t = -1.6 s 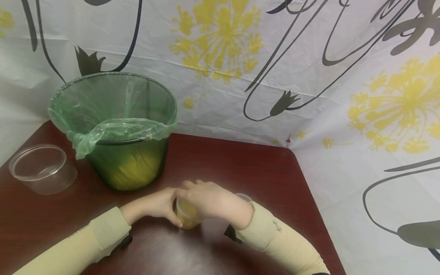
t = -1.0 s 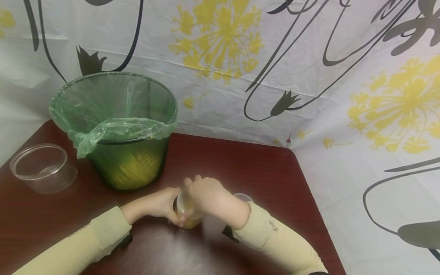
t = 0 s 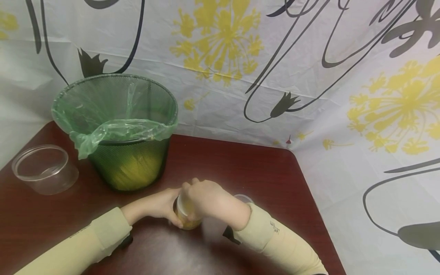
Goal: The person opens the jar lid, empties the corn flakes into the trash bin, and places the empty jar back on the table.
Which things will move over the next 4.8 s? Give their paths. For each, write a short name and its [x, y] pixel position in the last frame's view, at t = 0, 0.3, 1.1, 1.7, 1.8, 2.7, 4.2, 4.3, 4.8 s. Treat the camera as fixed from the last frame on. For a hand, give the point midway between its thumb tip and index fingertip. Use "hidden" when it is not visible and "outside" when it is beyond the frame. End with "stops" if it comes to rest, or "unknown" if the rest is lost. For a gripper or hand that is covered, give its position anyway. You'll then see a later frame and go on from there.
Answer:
small translucent round lid: [188, 205] [189, 206] [189, 207] [190, 207] [189, 207] [189, 205] [192, 202] [194, 199] [204, 185]
right hand: [193, 206] [191, 209] [189, 211] [187, 211] [186, 211] [191, 207] [191, 204] [192, 200] [202, 187]

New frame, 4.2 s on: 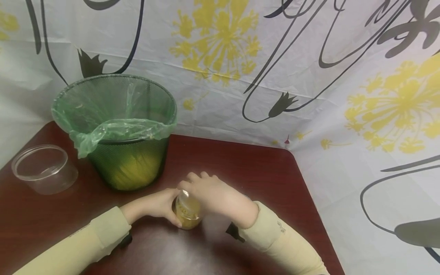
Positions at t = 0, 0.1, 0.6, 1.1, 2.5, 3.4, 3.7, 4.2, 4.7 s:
clear plastic jar: [188, 213] [188, 212] [190, 209] [191, 208] [191, 208] [191, 208] [191, 209] [188, 209] [180, 206]
small translucent round lid: [191, 201] [193, 198] [202, 184] [210, 175] [216, 174] [216, 178] stops
left hand: [191, 213] [191, 212] [192, 210] [192, 211] [191, 211] [191, 210] [191, 210] [190, 210] [182, 207]
right hand: [190, 203] [191, 199] [201, 186] [213, 178] [216, 175] [216, 178] [215, 178] [214, 176] [213, 166]

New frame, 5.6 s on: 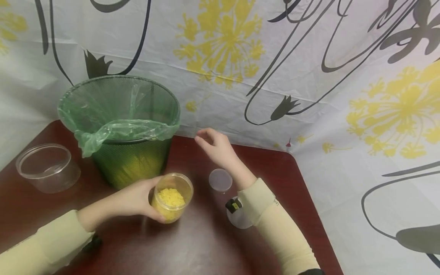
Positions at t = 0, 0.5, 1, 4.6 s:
clear plastic jar: [172, 198] [167, 191] [161, 187] hidden
left hand: [175, 200] [170, 191] [165, 187] unknown
right hand: [200, 136] [193, 123] [181, 119] [180, 119]

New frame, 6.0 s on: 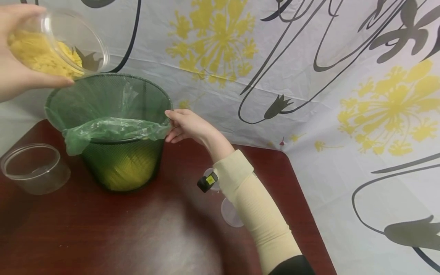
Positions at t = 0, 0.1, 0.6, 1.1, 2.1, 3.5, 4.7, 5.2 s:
clear plastic jar: [58, 47] [59, 48] [61, 50] [63, 54] [67, 55] [77, 55] [79, 55] [83, 58]
left hand: [61, 45] [61, 44] [59, 45] [60, 47] [65, 52] [75, 56] [75, 50] [83, 55]

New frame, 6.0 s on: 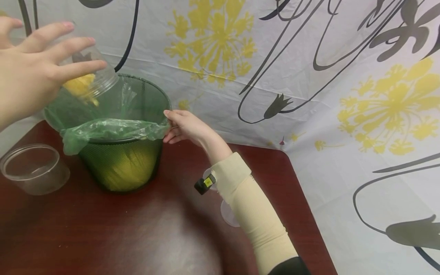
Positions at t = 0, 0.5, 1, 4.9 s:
clear plastic jar: [84, 63] [86, 65] [87, 67] [89, 74]
left hand: [83, 59] [87, 57] [88, 55] [93, 61]

